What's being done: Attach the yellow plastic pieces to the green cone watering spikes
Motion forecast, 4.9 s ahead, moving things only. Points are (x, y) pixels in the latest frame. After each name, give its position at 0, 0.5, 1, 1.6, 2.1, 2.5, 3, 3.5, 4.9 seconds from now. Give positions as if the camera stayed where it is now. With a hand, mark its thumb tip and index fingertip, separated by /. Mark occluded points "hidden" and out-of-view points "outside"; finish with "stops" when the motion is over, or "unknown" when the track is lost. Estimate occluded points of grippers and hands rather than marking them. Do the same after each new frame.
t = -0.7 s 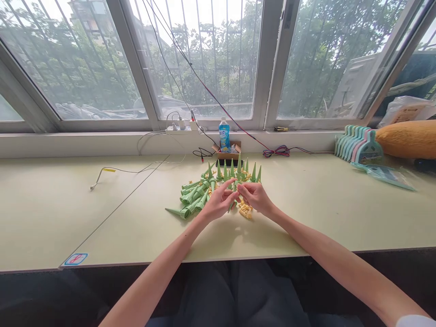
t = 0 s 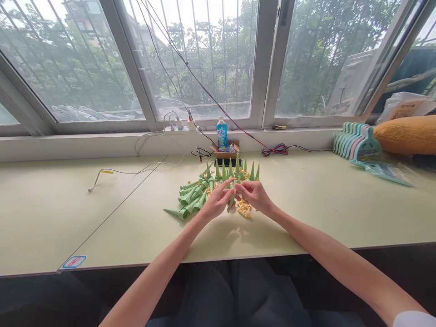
left hand: (236, 190)/(238, 181) (236, 190)/(239, 181) (238, 194)/(239, 183) (236, 188)/(239, 180) (239, 189)/(240, 180) (237, 191)/(239, 180) (237, 192)/(239, 180) (238, 192)/(240, 180) (225, 180)/(234, 175)
right hand: (236, 186)/(240, 198) (235, 186)/(238, 188) (235, 186)/(243, 194) (236, 186)/(241, 192) (237, 185)/(240, 192) (237, 186)/(242, 192) (237, 188)/(242, 193) (237, 188)/(242, 193) (240, 182)/(241, 189)

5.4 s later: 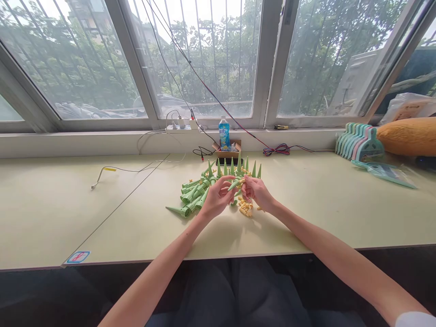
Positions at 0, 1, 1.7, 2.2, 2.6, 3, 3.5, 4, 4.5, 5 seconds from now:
green cone watering spike: (234, 184) (245, 191) (245, 194) hidden hidden hidden hidden hidden hidden hidden
left hand: (238, 189)/(237, 180) (233, 189)/(227, 198) (236, 195)/(230, 202) (233, 196)/(228, 200) (236, 195)/(231, 198) (237, 194)/(232, 192) (233, 189)/(228, 193) (236, 196)/(238, 195) (235, 194)/(237, 197) (234, 190)/(230, 185)
right hand: (245, 175)/(246, 189) (243, 181)/(243, 183) (244, 184)/(241, 184) (243, 193)/(241, 189) (243, 201)/(236, 191) (244, 199)/(236, 191) (241, 199)/(235, 190) (240, 192)/(238, 185) (240, 187)/(239, 185) (242, 184)/(242, 188)

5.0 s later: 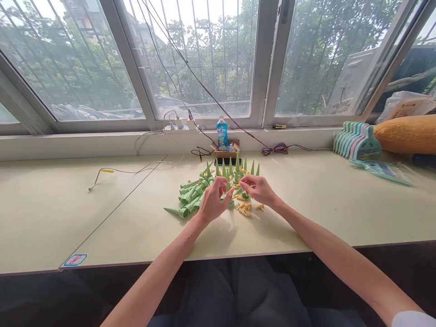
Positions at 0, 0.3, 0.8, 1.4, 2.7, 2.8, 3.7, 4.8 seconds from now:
green cone watering spike: (230, 199) (230, 194) (228, 190) (226, 186) stops
left hand: (233, 190)/(229, 186) (235, 195)/(228, 197) (233, 193)/(228, 198) (230, 188)/(228, 193) (232, 189)/(233, 191) stops
right hand: (240, 184)/(241, 188) (241, 181)/(242, 185) (240, 184)/(240, 188) (238, 184)/(239, 188) (235, 189)/(236, 193) (235, 188)/(237, 194) (235, 191)/(237, 196) (235, 187)/(240, 197)

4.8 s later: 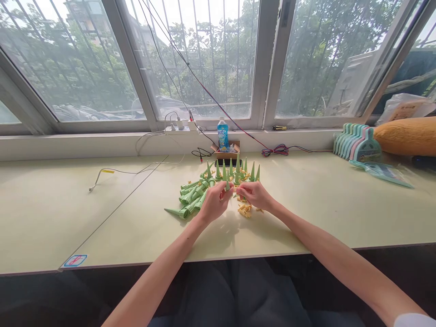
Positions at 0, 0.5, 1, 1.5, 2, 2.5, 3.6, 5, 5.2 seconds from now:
right hand: (236, 188)/(241, 198) (236, 191)/(236, 193) (236, 192)/(236, 191) (236, 189)/(242, 197) (235, 191)/(237, 194) (238, 189)/(245, 198) (238, 189)/(244, 197) (238, 188)/(248, 198) (237, 188)/(248, 198)

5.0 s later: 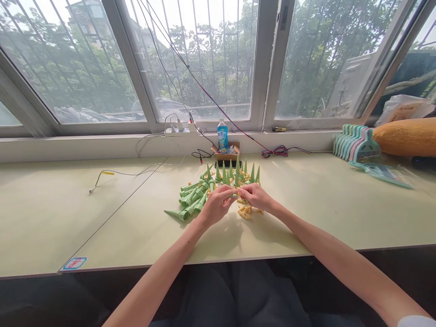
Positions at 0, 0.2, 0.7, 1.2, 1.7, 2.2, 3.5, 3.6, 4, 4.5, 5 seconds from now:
green cone watering spike: (230, 194) (230, 195) (229, 191) (231, 194) (208, 177) (215, 156) (208, 172) stops
left hand: (238, 198)/(240, 196) (238, 198)/(240, 197) (235, 196)/(237, 195) (236, 197)/(236, 200) (215, 180)/(213, 184) (222, 155)/(221, 158) (208, 165)/(208, 169) (199, 169)/(199, 174) (188, 187)/(186, 190) (194, 190)/(191, 188) (193, 188)/(190, 189)
right hand: (238, 189)/(248, 200) (237, 189)/(248, 199) (238, 186)/(248, 198) (243, 181)/(252, 195) (239, 188)/(249, 199) (234, 194)/(245, 204) (232, 200)/(242, 210) stops

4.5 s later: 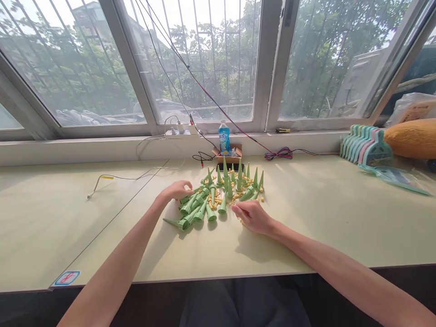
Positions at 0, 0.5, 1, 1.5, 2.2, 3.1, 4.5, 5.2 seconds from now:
green cone watering spike: (193, 191) (194, 186) (196, 184) (215, 186) (228, 185) (230, 191) stops
left hand: (195, 194)/(192, 192) (194, 192)/(191, 193) (195, 190)/(192, 191) (213, 193)/(209, 192) (231, 188)/(228, 193) (236, 199)/(229, 207) stops
right hand: (234, 207)/(244, 219) (234, 207)/(245, 218) (234, 207)/(245, 218) (233, 207)/(246, 217) (237, 202)/(246, 214) (245, 192)/(246, 198) (241, 194)/(239, 199) (240, 196)/(239, 195)

